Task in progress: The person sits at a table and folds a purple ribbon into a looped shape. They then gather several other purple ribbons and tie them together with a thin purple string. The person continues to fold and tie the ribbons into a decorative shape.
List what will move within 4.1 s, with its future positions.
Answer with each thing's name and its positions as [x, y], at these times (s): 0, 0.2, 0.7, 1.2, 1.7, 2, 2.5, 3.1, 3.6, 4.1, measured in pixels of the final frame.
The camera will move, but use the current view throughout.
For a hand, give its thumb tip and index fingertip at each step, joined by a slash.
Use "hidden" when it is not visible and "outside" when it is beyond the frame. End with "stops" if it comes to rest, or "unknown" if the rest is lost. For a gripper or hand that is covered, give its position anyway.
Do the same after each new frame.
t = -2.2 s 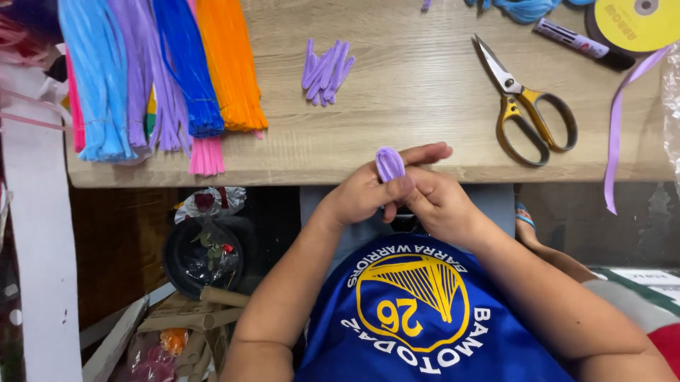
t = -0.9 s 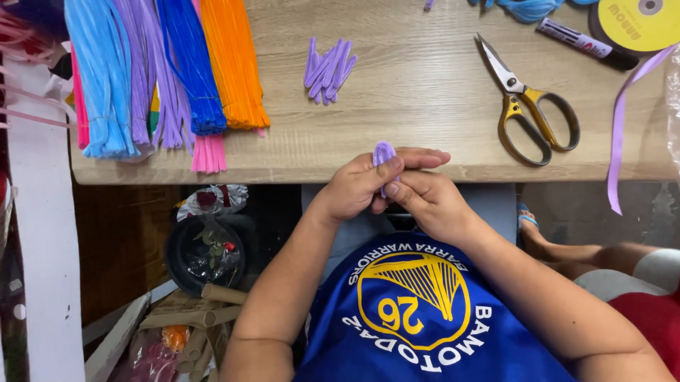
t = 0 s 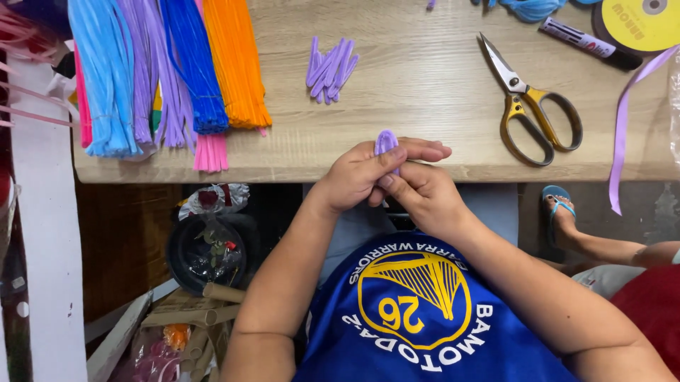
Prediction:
looped purple pipe-cleaner petal: [387, 147] [387, 148] [394, 158] [385, 160] [381, 150] [380, 148] [375, 144] [372, 144] [374, 148] [366, 166]
left hand: [405, 149]/[439, 157] [385, 147]/[419, 148] [331, 185]/[392, 186] [367, 174]/[418, 154] [356, 158]/[404, 131] [359, 160]/[403, 129] [362, 160]/[392, 119] [365, 165]/[393, 119] [384, 158]/[347, 97] [384, 166]/[387, 179]
right hand: [380, 177]/[375, 195] [381, 176]/[376, 192] [394, 181]/[393, 198] [402, 181]/[393, 190] [407, 155]/[399, 143] [406, 147]/[397, 149] [389, 161]/[402, 136] [397, 152]/[402, 140] [398, 152]/[401, 143] [392, 159]/[398, 160]

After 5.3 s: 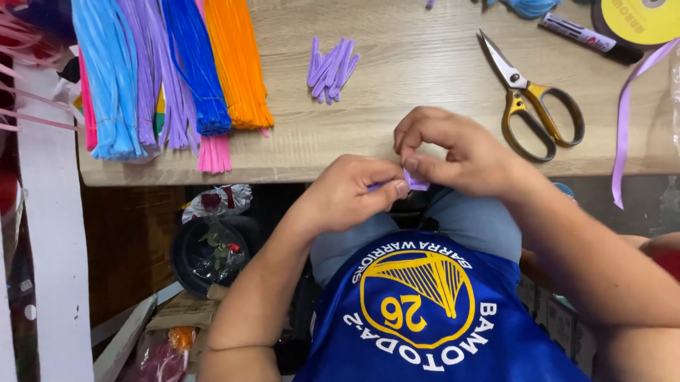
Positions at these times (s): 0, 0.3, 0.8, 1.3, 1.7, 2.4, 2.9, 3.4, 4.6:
looped purple pipe-cleaner petal: [408, 184] [399, 154] [382, 152] [376, 161] [390, 161] [414, 160] [410, 167] [406, 175] [381, 168]
left hand: [402, 185]/[405, 195] [397, 154]/[404, 166] [392, 148]/[401, 162] [398, 151]/[404, 170] [399, 162]/[397, 164] [405, 166]/[403, 171] [402, 170]/[405, 186] [403, 174]/[398, 177] [392, 174]/[395, 163]
right hand: [401, 160]/[406, 159] [407, 156]/[402, 157] [403, 157]/[409, 149] [405, 141]/[409, 142] [411, 145]/[413, 156] [417, 166]/[421, 165] [410, 176]/[420, 170] [412, 174]/[418, 185] [399, 183]/[398, 184]

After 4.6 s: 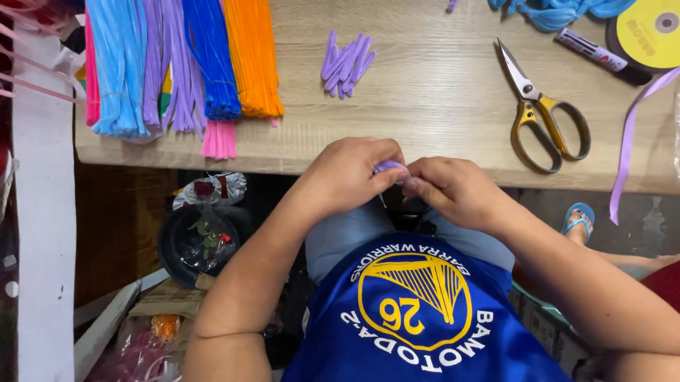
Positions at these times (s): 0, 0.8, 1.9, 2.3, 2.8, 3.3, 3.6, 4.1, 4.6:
looped purple pipe-cleaner petal: [389, 167] [399, 162] [402, 149] [408, 149] [409, 146] [409, 145] [407, 146] [401, 147] [401, 158]
left hand: [401, 174]/[403, 163] [388, 105]/[401, 87] [415, 147]/[412, 134] [406, 151]/[399, 139] [397, 149]/[403, 136] [397, 149]/[414, 120] [407, 145]/[414, 127] [408, 150]/[426, 115] [386, 104]/[399, 76]
right hand: [406, 183]/[404, 185] [405, 176]/[404, 191] [410, 164]/[406, 179] [412, 162]/[409, 178] [414, 160]/[408, 175] [413, 161]/[407, 173] [408, 160]/[403, 175] [405, 164]/[401, 177] [408, 171]/[405, 187]

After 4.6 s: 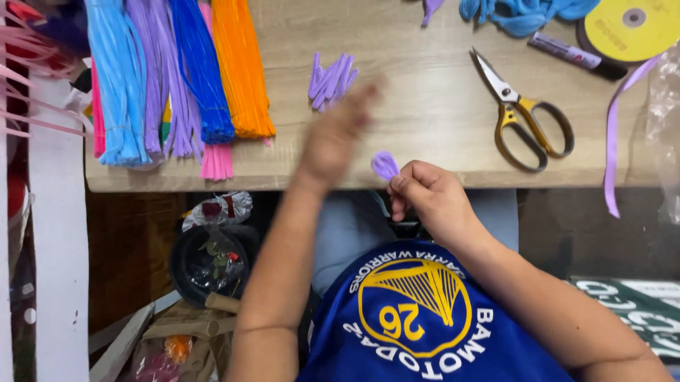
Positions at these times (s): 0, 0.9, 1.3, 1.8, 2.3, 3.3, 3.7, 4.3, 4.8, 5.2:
looped purple pipe-cleaner petal: [386, 166] [386, 150] [420, 35] [425, 15] stops
short folded purple pipe cleaner: hidden hidden hidden hidden hidden [383, 140] [404, 111] [419, 118] [402, 128] [397, 129]
short folded purple pipe cleaner: hidden hidden hidden hidden hidden hidden hidden [342, 90] [371, 112] [381, 116]
left hand: [365, 116]/[374, 89] [371, 134]/[372, 128] [332, 140]/[341, 136] [320, 116]/[312, 100] [330, 100]/[317, 94] [372, 138]/[367, 133] [337, 103]/[327, 91] [355, 112]/[350, 108] [383, 137]/[378, 125] [378, 140]/[375, 120]
right hand: [394, 178]/[393, 194] [397, 168]/[391, 175] [433, 65]/[424, 68] [426, 101]/[416, 94] [424, 106]/[413, 99] [383, 144]/[383, 133] [404, 118]/[405, 110] [418, 113]/[426, 106] [406, 131]/[417, 124] [400, 131]/[407, 124]

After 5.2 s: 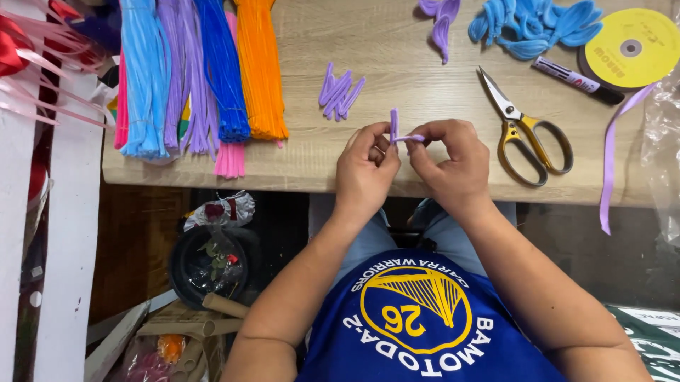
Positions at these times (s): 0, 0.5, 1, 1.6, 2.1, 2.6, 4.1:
short folded purple pipe cleaner: [409, 138] [398, 144] [396, 144] [396, 151] [381, 159] [344, 174] [370, 176]
short folded purple pipe cleaner: [394, 125] [372, 133] [365, 129] [367, 125] [353, 128] [317, 130] [365, 126]
short folded purple pipe cleaner: [355, 91] [355, 91] [355, 91] [355, 91] [355, 91] [355, 91] [379, 159]
left hand: [390, 148]/[389, 129] [385, 133]/[391, 139] [377, 130]/[384, 133] [370, 126]/[373, 128] [377, 147]/[379, 151] [327, 157]/[330, 156] [365, 152]/[366, 152]
right hand: [413, 140]/[419, 134] [398, 153]/[395, 132] [403, 157]/[405, 146] [407, 168]/[411, 168] [384, 175]/[391, 185] [361, 111]/[353, 95] [378, 165]/[380, 166]

